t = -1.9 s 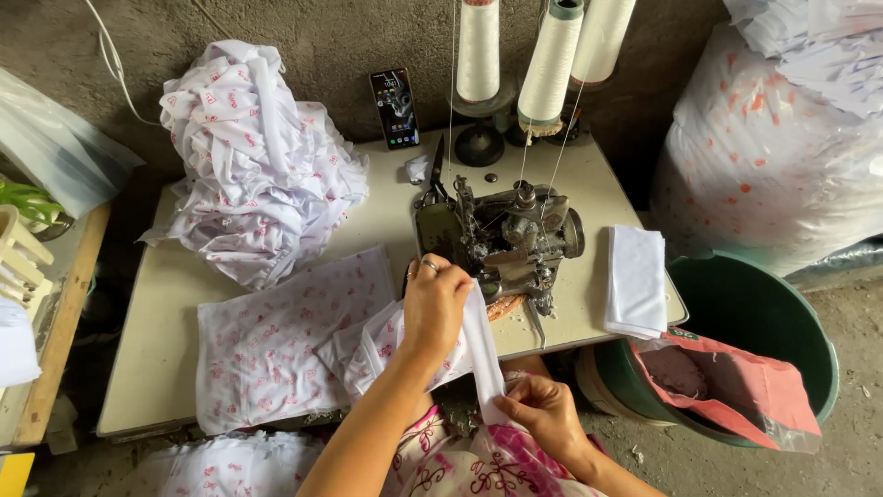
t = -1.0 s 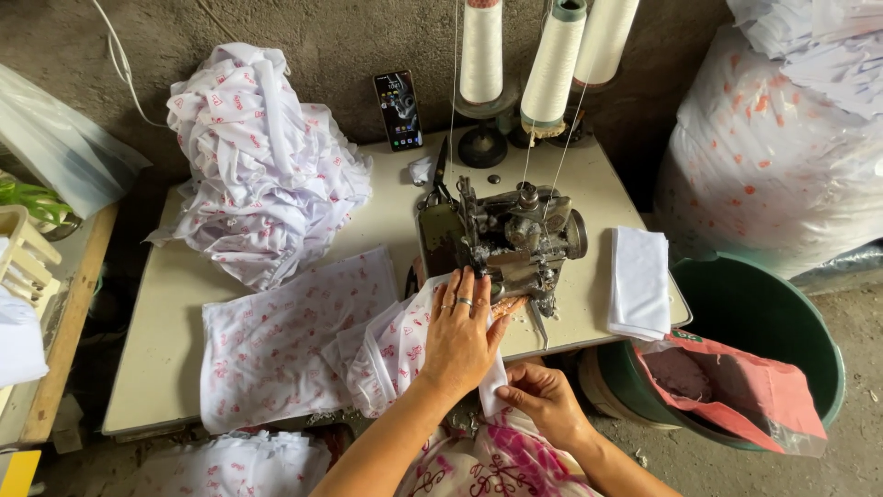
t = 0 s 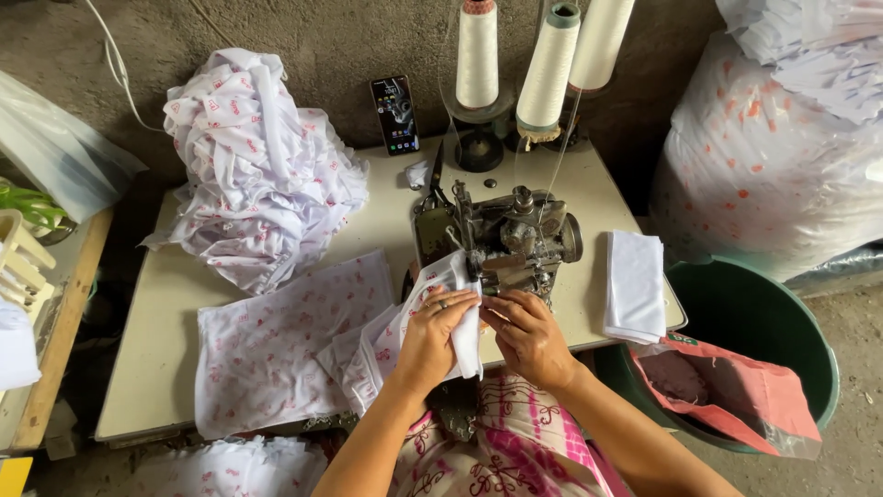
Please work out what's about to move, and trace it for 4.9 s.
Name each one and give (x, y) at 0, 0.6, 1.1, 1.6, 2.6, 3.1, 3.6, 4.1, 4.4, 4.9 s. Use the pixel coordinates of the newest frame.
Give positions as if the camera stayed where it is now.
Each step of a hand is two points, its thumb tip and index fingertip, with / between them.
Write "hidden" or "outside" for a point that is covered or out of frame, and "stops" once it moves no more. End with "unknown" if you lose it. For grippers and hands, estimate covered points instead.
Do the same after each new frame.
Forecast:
white cloth with pink print: (389, 338) (404, 324) (400, 320) (400, 317) (400, 314) (394, 313) (381, 326) (373, 344) (387, 348) (399, 360)
white fabric strip: (466, 331) (466, 291) (455, 268) (443, 251) (441, 246) (439, 242) (424, 234) (401, 292) hidden hidden
left hand: (468, 312)/(480, 300) (471, 325)/(478, 309) (470, 315)/(467, 321) (479, 305)/(477, 305) (473, 301)/(474, 305) (475, 305)/(477, 295) (454, 265)/(454, 259) (445, 302)/(449, 299) (490, 301)/(484, 285) (372, 332)/(336, 332)
right hand: (498, 321)/(476, 313) (500, 310)/(481, 304) (498, 315)/(484, 309) (497, 314)/(480, 308) (493, 310)/(479, 309) (516, 312)/(503, 312) (509, 376)/(497, 342) (466, 379)/(458, 361) (470, 367)/(464, 355) (431, 403)/(424, 395)

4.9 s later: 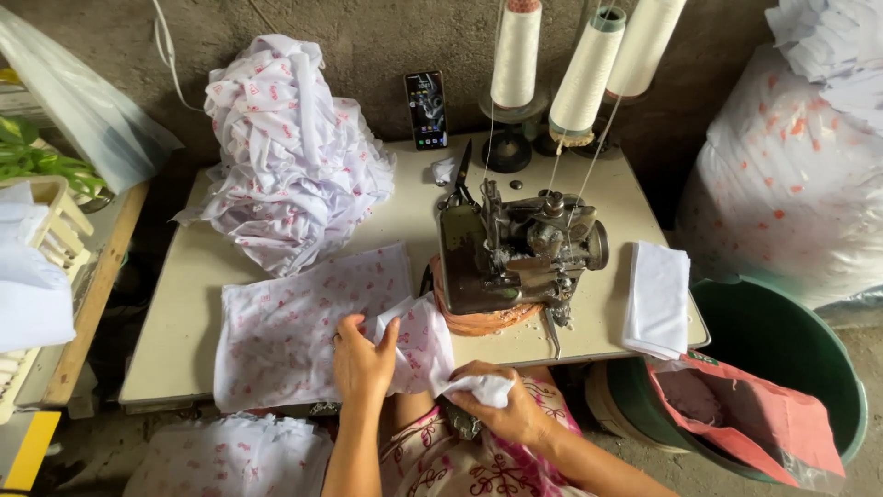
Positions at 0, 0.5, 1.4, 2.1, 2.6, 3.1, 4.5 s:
white cloth with pink print: (421, 352) (400, 380) hidden hidden hidden hidden hidden
white cloth with pink print: hidden hidden (330, 327) (316, 326) (317, 327) (315, 322) (350, 400)
left hand: (395, 322)/(359, 320) (407, 412)/(393, 352) (361, 282)/(353, 265) (387, 331)/(385, 315) (390, 371)/(393, 367) (355, 333)/(358, 328) (268, 380)/(262, 371)
right hand: (451, 397)/(445, 389) (452, 420)/(435, 419) (515, 421)/(528, 414) (470, 384)/(498, 382) (452, 392)/(411, 369) (404, 373)/(399, 358) (422, 358)/(420, 362)

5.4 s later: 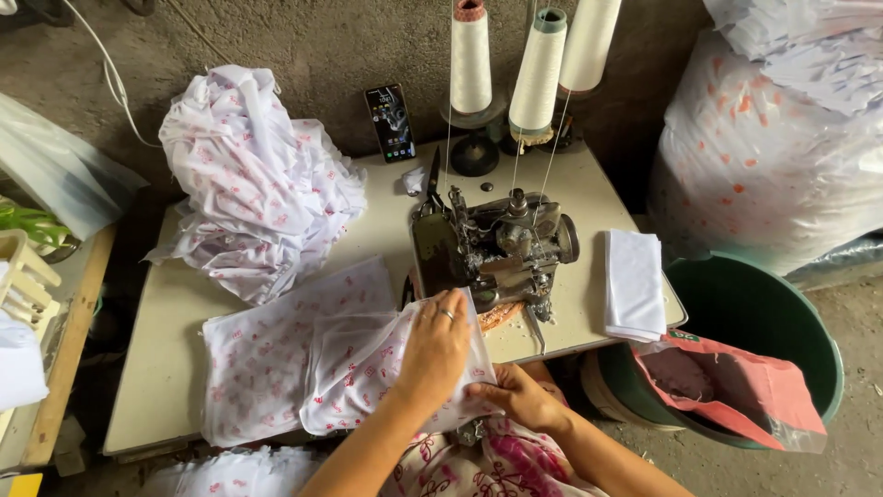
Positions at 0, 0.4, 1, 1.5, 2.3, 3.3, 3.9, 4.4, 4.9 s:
white fabric strip: hidden hidden (632, 273) (650, 285) (505, 333) (467, 355) (463, 345) (484, 356) (484, 358)
left hand: (469, 327)/(463, 296) (494, 320)/(480, 285) (581, 341)/(586, 332) (612, 351)/(620, 316) (494, 302)/(501, 318) (448, 311)/(427, 319) (435, 286)/(431, 273) (471, 282)/(460, 267) (461, 290)/(453, 275)
right hand: (471, 390)/(464, 400) (484, 391)/(470, 392) (617, 317)/(621, 315) (692, 280)/(696, 276) (509, 355)/(515, 345) (491, 427)/(494, 427) (499, 407)/(491, 405) (503, 411)/(506, 418) (506, 420)/(521, 429)

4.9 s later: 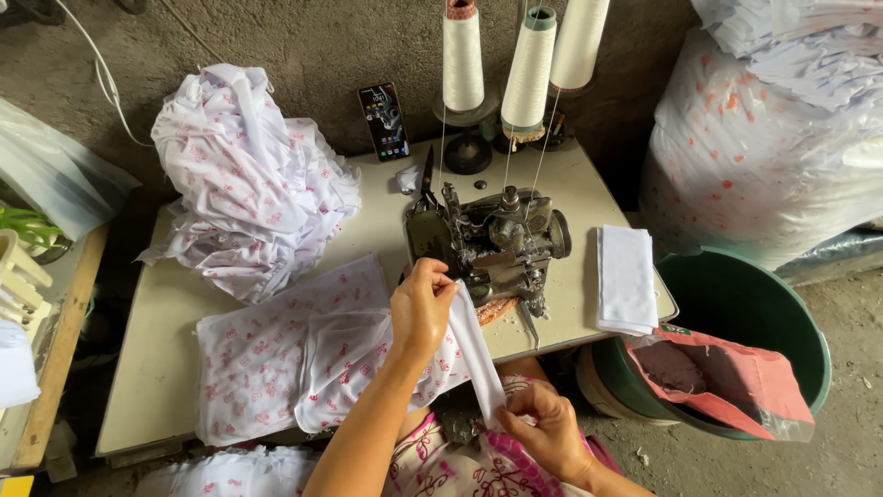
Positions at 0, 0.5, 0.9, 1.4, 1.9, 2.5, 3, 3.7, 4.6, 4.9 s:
white cloth with pink print: (366, 366) (362, 364) (364, 353) (366, 346) (370, 331) (384, 325) (376, 323) (369, 322) (353, 352) (366, 355)
white fabric strip: (476, 352) (481, 384) (473, 346) (465, 328) (459, 300) (448, 263) (438, 244) (428, 239) (400, 285) (399, 307)
left hand: (454, 285)/(445, 271) (495, 318)/(469, 280) (452, 332)/(476, 306) (464, 319)/(472, 305) (463, 315)/(472, 296) (474, 321)/(475, 301) (467, 303)/(470, 299) (472, 301)/(472, 295) (431, 301)/(432, 286) (485, 301)/(481, 282)
right hand: (498, 413)/(513, 421) (485, 414)/(489, 416) (484, 405)/(478, 393) (495, 320)/(477, 312) (487, 310)/(471, 306) (488, 309)/(478, 303) (485, 311)/(471, 307) (511, 305)/(492, 302) (479, 355)/(469, 347) (474, 353)/(470, 302)

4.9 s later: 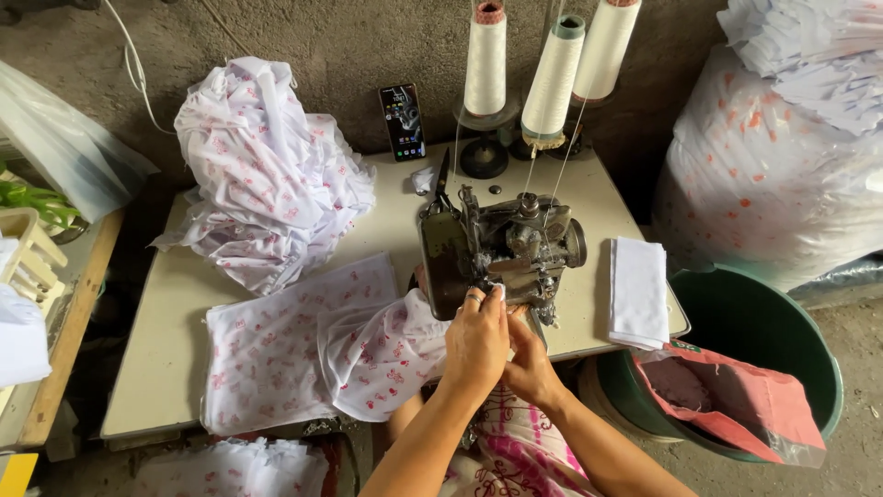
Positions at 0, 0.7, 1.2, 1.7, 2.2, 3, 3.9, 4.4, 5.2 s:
white cloth with pink print: (386, 352) (377, 357) (373, 366) (446, 420) (425, 361) (392, 363) (406, 361) stops
white fabric strip: (414, 308) (412, 369) (439, 374) (427, 400) (304, 362) (325, 387) stops
left hand: (500, 305)/(496, 286) (332, 343)/(333, 346) (440, 388)/(435, 389) (334, 414)/(339, 398) (457, 286)/(451, 287) (500, 328)/(486, 292) (566, 347)/(563, 328) (612, 348)/(623, 317) (613, 361)/(624, 324)
right hand: (488, 356)/(485, 305) (421, 427)/(416, 425) (434, 413)/(410, 337) (495, 405)/(494, 397) (472, 385)/(452, 359) (474, 404)/(496, 425) (628, 322)/(624, 326) (618, 323)/(627, 322) (630, 316)/(637, 319)

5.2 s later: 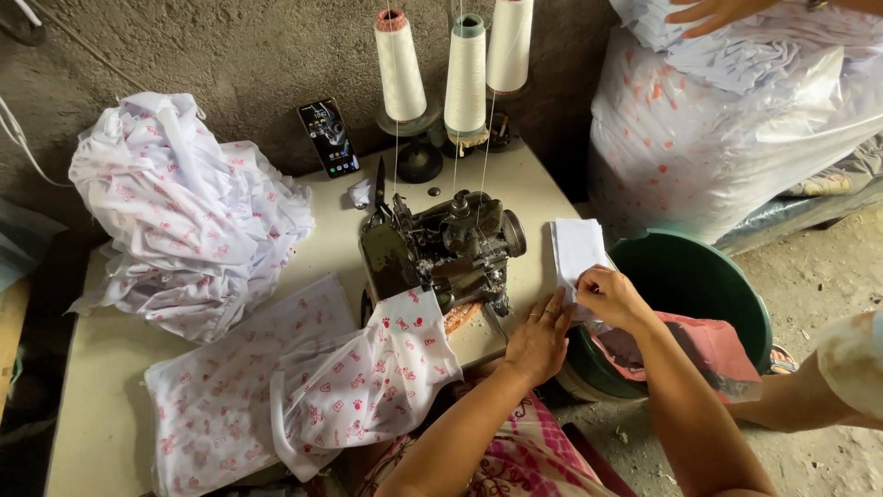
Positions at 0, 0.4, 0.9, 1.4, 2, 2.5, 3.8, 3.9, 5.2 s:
white fabric strip: (579, 255) (579, 254) (579, 255) (576, 267) (584, 266) (571, 334) (422, 372) (431, 375) (449, 365)
left hand: (568, 342)/(572, 304) (576, 295)/(568, 287) (571, 299)/(564, 290) (562, 305)/(569, 300) (583, 319)/(567, 286) (550, 388)/(552, 358) (396, 322)/(398, 327) (393, 323)/(400, 325) (420, 285)/(413, 277)
right hand: (576, 296)/(583, 297) (580, 296)/(579, 298) (583, 294)/(582, 296) (595, 266)/(592, 262) (610, 234)/(603, 231) (594, 287)/(592, 266) (456, 405)/(455, 406) (468, 409)/(458, 408) (467, 411)/(496, 433)

